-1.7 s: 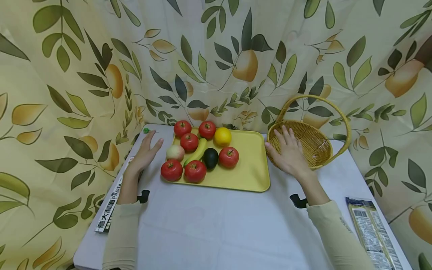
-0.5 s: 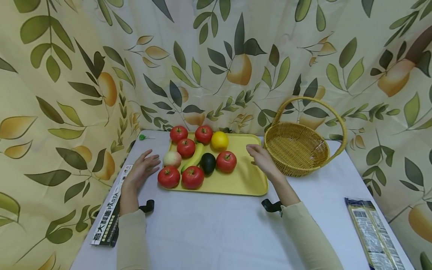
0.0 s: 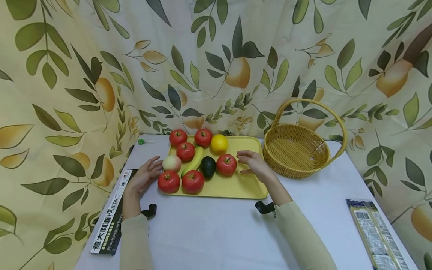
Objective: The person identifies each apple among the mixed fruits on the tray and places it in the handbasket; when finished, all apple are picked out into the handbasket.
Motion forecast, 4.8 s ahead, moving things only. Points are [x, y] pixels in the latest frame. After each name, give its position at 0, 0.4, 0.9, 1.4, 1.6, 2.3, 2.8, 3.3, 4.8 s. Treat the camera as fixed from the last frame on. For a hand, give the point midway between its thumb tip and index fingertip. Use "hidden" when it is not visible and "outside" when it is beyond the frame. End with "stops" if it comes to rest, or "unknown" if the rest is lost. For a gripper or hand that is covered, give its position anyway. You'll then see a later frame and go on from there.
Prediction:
red apple: [227, 165] [227, 165] [226, 165] [228, 164] [230, 162] [238, 153] [247, 145] [255, 138] [278, 137]
right hand: [246, 155] [239, 157] [238, 157] [240, 156] [242, 154] [250, 146] [259, 138] [268, 131] [289, 130]

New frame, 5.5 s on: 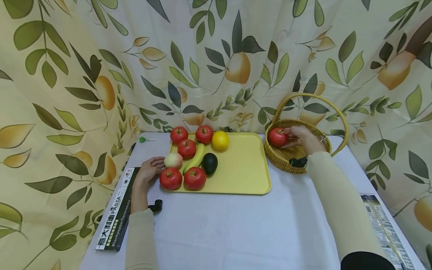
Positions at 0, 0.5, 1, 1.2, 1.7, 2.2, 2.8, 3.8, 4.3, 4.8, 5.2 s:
right hand: [290, 131] [292, 133] [294, 122] [289, 121] [274, 125] [255, 135] [233, 152] [206, 168] [201, 170] [203, 170] [205, 167]

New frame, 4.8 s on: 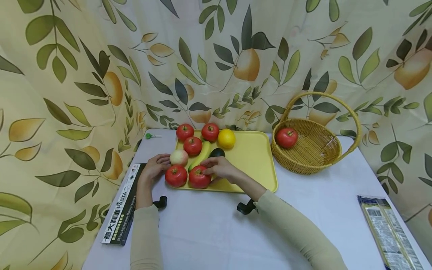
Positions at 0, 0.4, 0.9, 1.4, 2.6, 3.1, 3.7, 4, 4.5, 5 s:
red apple: [199, 177] [201, 175] [211, 164] [226, 158] [248, 152] [259, 150] [273, 146] [280, 144] [290, 142] [291, 146]
right hand: [209, 168] [211, 165] [222, 156] [238, 150] [261, 145] [272, 143] [286, 139] [293, 137] [303, 135] [304, 138]

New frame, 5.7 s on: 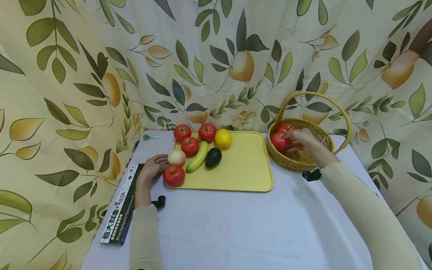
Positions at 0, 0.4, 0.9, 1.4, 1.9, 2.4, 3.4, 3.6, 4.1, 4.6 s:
right hand: [292, 137] [294, 136] [295, 135] [287, 125] [273, 122] [260, 124] [234, 139] [230, 142] [219, 148] [207, 155]

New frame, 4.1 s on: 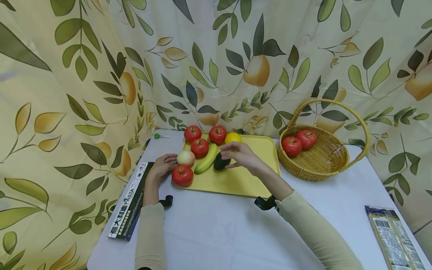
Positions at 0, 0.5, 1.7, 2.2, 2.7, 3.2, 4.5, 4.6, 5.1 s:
red apple: [182, 176] [182, 176] [182, 176] [182, 175] [182, 176] [185, 175] [207, 158] [209, 157] [221, 153]
right hand: [230, 152] [217, 157] [193, 165] [192, 167] [192, 167] [195, 165] [218, 150] [221, 149] [233, 144]

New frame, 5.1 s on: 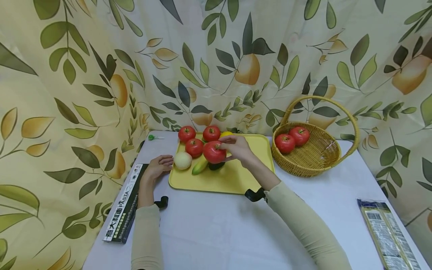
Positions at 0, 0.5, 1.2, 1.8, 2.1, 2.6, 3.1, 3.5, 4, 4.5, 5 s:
red apple: [215, 152] [226, 148] [251, 141] [270, 140] [279, 139] [292, 146] [298, 152] [294, 155] [289, 152] [286, 149] [286, 149]
right hand: [226, 143] [238, 139] [262, 133] [282, 131] [291, 131] [303, 135] [307, 142] [303, 146] [302, 145] [298, 145] [298, 138]

